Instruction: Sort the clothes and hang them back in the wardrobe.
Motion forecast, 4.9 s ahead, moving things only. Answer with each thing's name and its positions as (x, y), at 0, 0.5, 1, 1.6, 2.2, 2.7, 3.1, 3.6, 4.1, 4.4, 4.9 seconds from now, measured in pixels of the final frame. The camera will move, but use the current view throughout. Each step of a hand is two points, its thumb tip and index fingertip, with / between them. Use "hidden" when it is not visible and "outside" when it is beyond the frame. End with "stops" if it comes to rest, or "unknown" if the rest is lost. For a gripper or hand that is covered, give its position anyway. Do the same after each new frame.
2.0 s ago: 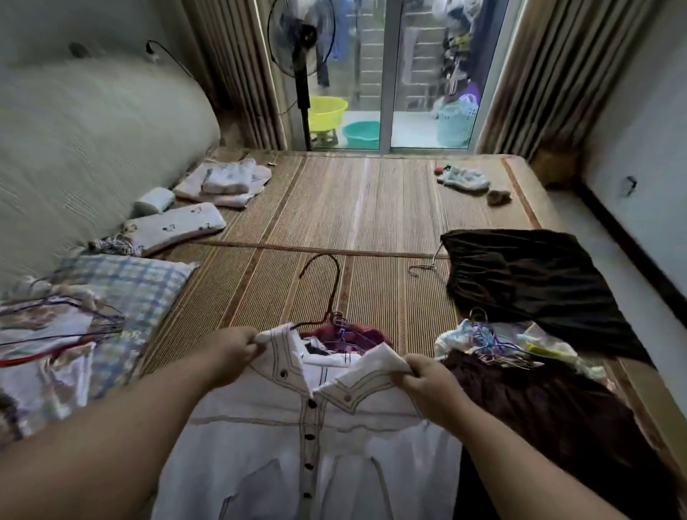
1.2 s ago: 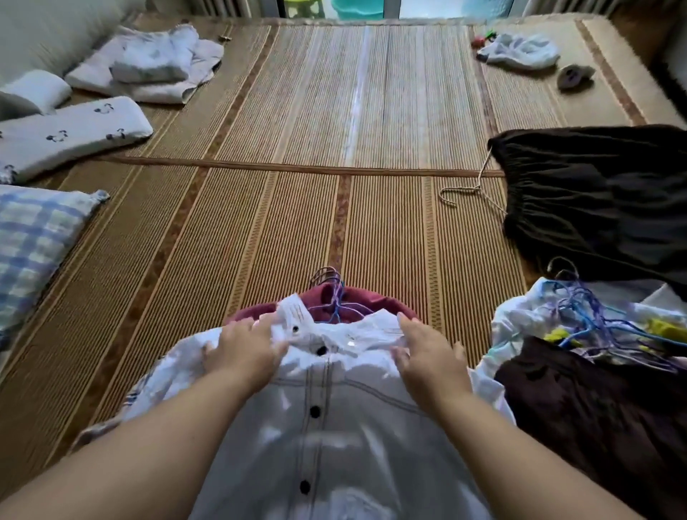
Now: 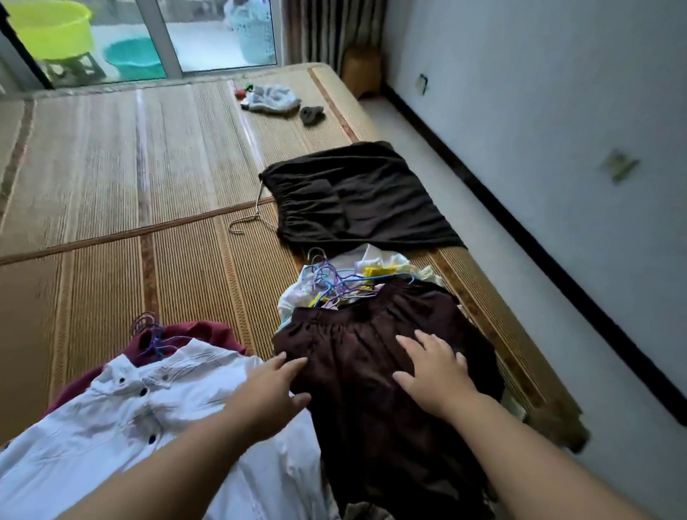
dark maroon shorts on hanger: (381, 402) (381, 402) (378, 386) (379, 375) (411, 320) (438, 253) outside hidden hidden hidden outside
left hand: (311, 392)/(307, 351) (337, 353)/(319, 327) (320, 338)/(301, 321) (335, 339)/(320, 319) (348, 240)/(356, 251) (333, 187)/(319, 230) unknown
right hand: (392, 368)/(397, 330) (417, 308)/(413, 281) (403, 297)/(406, 284) (402, 294)/(394, 289) (492, 216)/(488, 206) (572, 150)/(553, 84) unknown

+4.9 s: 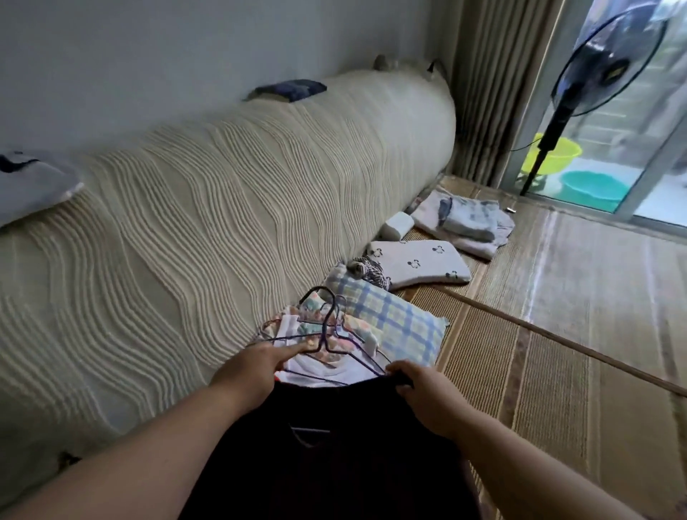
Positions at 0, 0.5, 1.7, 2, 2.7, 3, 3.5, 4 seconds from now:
dark maroon shorts on hanger: (333, 456) (327, 416) hidden hidden hidden hidden hidden hidden
left hand: (285, 369)/(312, 338) (296, 331)/(316, 318) unknown
right hand: (396, 383)/(382, 364) (367, 362)/(364, 339) unknown

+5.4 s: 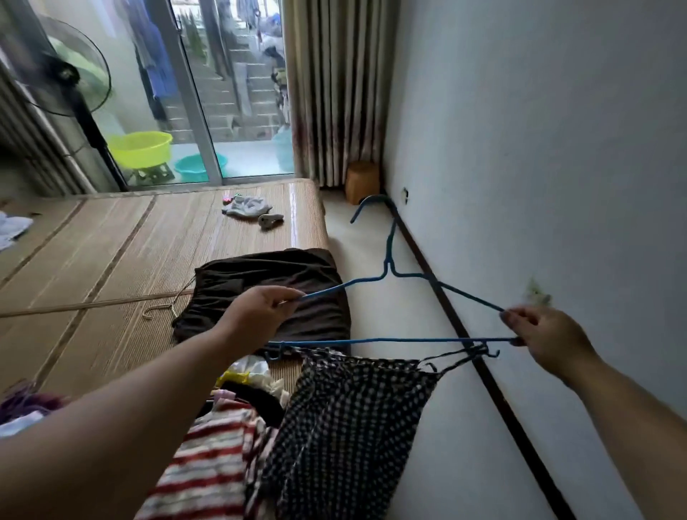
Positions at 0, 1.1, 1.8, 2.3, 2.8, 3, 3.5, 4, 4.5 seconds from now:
checkered dress on blue hanger: (349, 434) (386, 288) (276, 244) (246, 284) (268, 294) stops
left hand: (296, 303)/(311, 297) (319, 264)/(325, 259) (212, 254)/(211, 254) (178, 309)/(181, 310) (215, 302)/(192, 306) (228, 295)/(207, 296) (214, 397)/(196, 407) (235, 426)/(218, 424) (189, 408)/(169, 413)
right hand: (501, 310)/(497, 319) (416, 197)/(415, 203) (259, 190)/(257, 190) (214, 245)/(208, 244) (227, 274)/(212, 268) (233, 277)/(216, 275) (239, 346)/(219, 344) (206, 404)/(209, 399) (200, 399)/(180, 395)

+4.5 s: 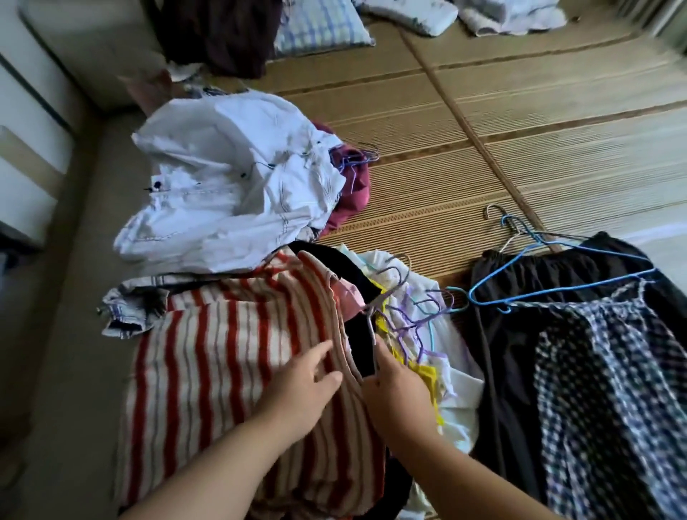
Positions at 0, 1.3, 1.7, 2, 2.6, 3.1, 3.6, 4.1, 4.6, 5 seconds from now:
red and cream striped top: (247, 381) (190, 387) (175, 416) (171, 381) (272, 339) (282, 311) stops
pink floral dress on hanger: (347, 297) (279, 356) outside hidden hidden hidden hidden hidden outside (664, 410)
left hand: (340, 369)/(335, 334) (200, 352)/(218, 342) outside/(15, 331) outside (352, 369)/(347, 334) unknown
right hand: (359, 376)/(362, 339) (358, 328)/(348, 329) (446, 41)/(364, 17) unknown

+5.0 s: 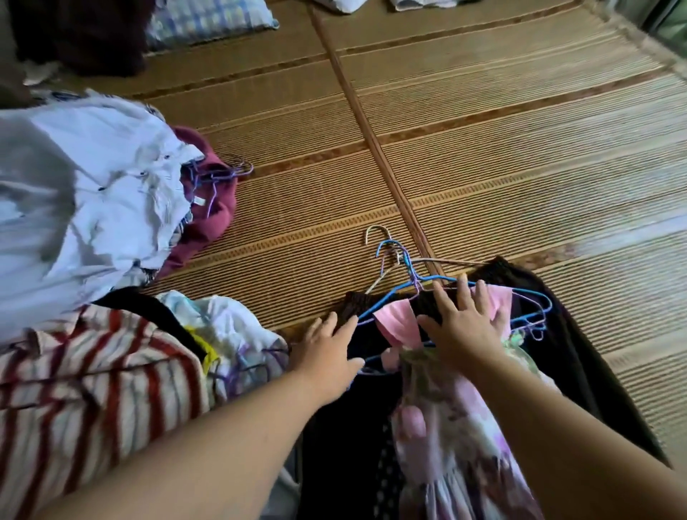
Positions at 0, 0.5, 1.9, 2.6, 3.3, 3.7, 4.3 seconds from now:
red and cream striped top: (91, 402) (91, 402) outside outside outside outside outside
black top on purple hanger: (150, 311) (150, 311) (150, 311) (174, 517) outside outside outside
yellow-collared blouse bunch on hangers: (204, 348) (204, 348) (204, 348) (204, 348) (204, 348) (204, 348) (173, 476)
left hand: (360, 356)/(352, 311) outside/(141, 447) outside outside outside outside outside
right hand: (417, 314)/(432, 280) (194, 470)/(223, 423) outside (169, 494)/(185, 484) outside (199, 446)/(240, 409) (162, 444)/(165, 443)

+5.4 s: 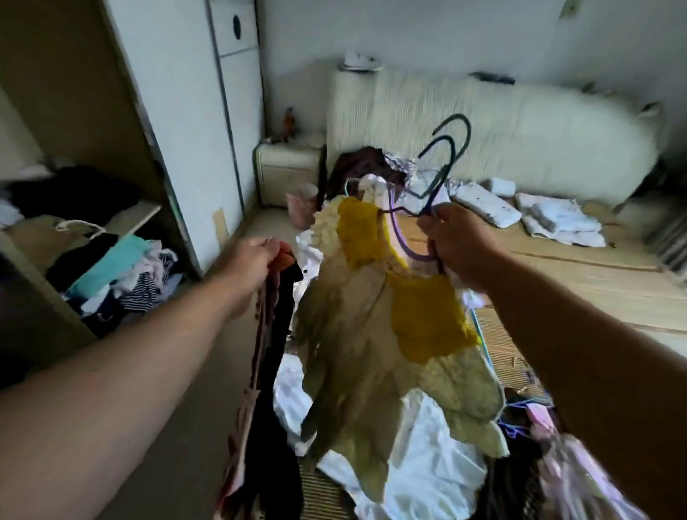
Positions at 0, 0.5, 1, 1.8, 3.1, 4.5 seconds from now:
red and cream striped top: (245, 418) (311, 415) (373, 407) outside stops
black top on purple hanger: (277, 418) (355, 423) (456, 452) outside stops
yellow-collared blouse bunch on hangers: (381, 343) (509, 331) outside outside hidden outside
left hand: (276, 238)/(291, 247) (381, 275)/(386, 288) (468, 374)/(474, 376) outside outside (580, 410)/(593, 412)
right hand: (416, 218)/(418, 231) (562, 202)/(554, 215) (678, 312)/(679, 320) outside outside (586, 414)/(578, 402)

